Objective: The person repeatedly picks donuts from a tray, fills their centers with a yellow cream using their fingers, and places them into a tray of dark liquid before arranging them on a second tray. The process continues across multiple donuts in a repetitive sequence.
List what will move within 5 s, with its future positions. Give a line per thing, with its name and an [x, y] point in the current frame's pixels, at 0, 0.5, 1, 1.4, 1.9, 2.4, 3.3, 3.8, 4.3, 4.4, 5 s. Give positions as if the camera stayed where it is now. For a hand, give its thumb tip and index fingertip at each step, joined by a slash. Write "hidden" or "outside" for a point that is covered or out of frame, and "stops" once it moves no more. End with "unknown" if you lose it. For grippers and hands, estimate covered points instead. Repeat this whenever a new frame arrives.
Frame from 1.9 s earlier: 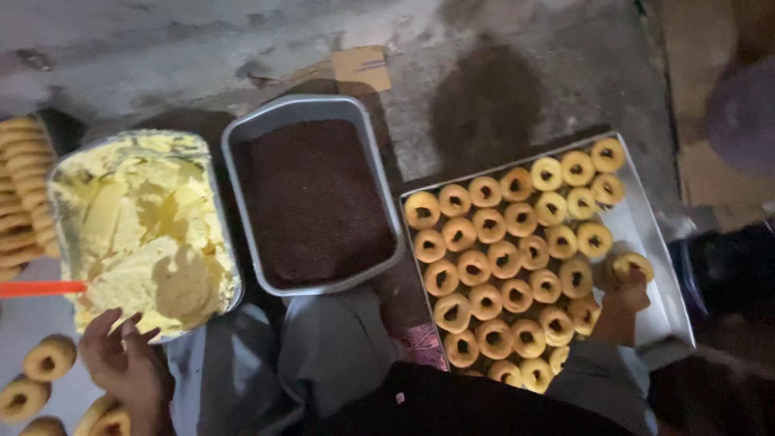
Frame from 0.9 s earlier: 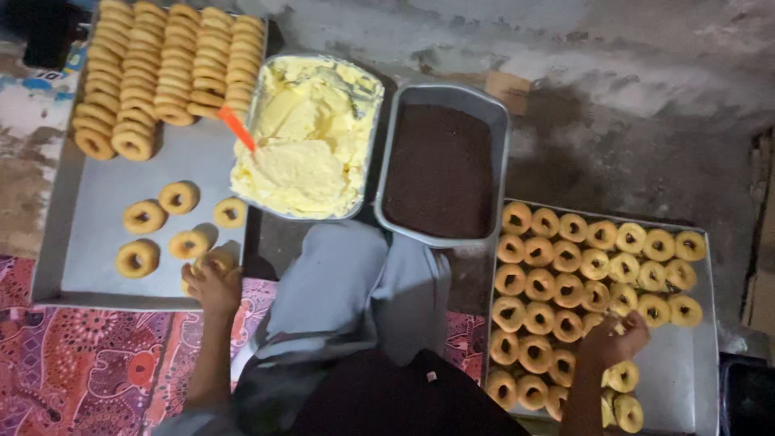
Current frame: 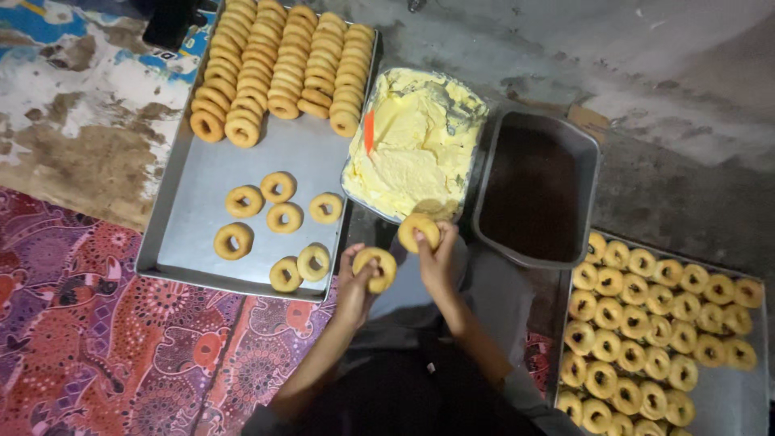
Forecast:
golden ring donut: [374, 269] [366, 234] [355, 229] [360, 226] [404, 222] [485, 213] [520, 218] [745, 397] [712, 383] stops
golden ring donut: [419, 233] [398, 177] [365, 210] [370, 213] [432, 219] [531, 213] [527, 213] [747, 393] [713, 380] stops
left hand: [371, 258]/[365, 245] [339, 220]/[359, 218] [339, 215]/[358, 207] [344, 214]/[362, 205] [400, 219]/[415, 210] [495, 209]/[491, 213] [523, 202]/[531, 207] [362, 197]/[355, 192] [251, 266]/[244, 269] [249, 264]/[243, 268] [301, 270]/[286, 265]
right hand: [417, 241]/[425, 231] [391, 189]/[392, 173] [376, 219]/[371, 202] [385, 232]/[377, 218] [450, 233]/[453, 218] [534, 216]/[543, 203] [562, 217]/[562, 209] outside/[756, 389] [744, 380]/[752, 396] [744, 378]/[758, 395] [624, 319]/[654, 318]

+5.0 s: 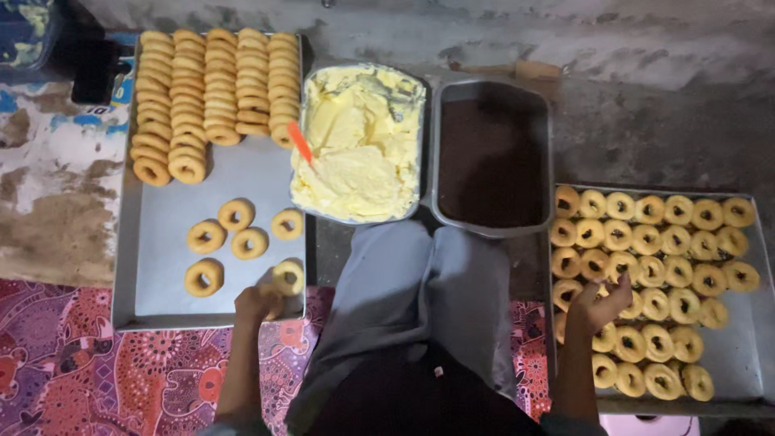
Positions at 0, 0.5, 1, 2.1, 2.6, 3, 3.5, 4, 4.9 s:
golden ring donut: [265, 298] [267, 277] [312, 254] [322, 215] [438, 206] [481, 174] [503, 174] [768, 352] [683, 337]
pale ring donut: [287, 277] [295, 273] [332, 239] [336, 194] [489, 185] [515, 183] [505, 169] [768, 348] [683, 335]
left hand: [279, 291]/[264, 289] [299, 268]/[275, 265] [299, 238]/[317, 235] [312, 220]/[323, 205] [424, 207]/[433, 206] [467, 183]/[468, 182] [478, 175]/[488, 174] [331, 232]/[328, 221] [213, 266]/[217, 276]
right hand: [602, 278]/[631, 272] [451, 271]/[442, 263] [344, 252]/[334, 233] [344, 205]/[337, 187] [473, 197]/[479, 190] [526, 186]/[523, 178] [521, 174]/[523, 166] [772, 351]/[773, 350] [681, 294]/[700, 296]

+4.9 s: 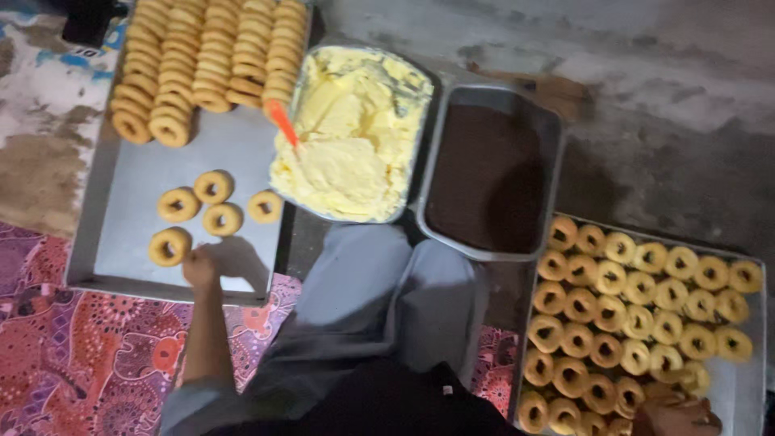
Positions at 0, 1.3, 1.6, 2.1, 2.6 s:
golden ring donut: [667, 397] [661, 419] stops
pale ring donut: [667, 395] [661, 419] stops
golden ring donut: [222, 219] [290, 250] [288, 219] [296, 216] [329, 216]
golden ring donut: [265, 206] [335, 216] [322, 199] [329, 193] [388, 198]
left hand: [201, 234]/[205, 244] [278, 226]/[303, 225] [277, 209]/[299, 200] [278, 208]/[300, 198] [315, 206]/[336, 198]
right hand: [675, 350]/[694, 356] [317, 237]/[315, 215] [311, 214]/[305, 200] [320, 210]/[314, 193] [370, 223]/[367, 208]

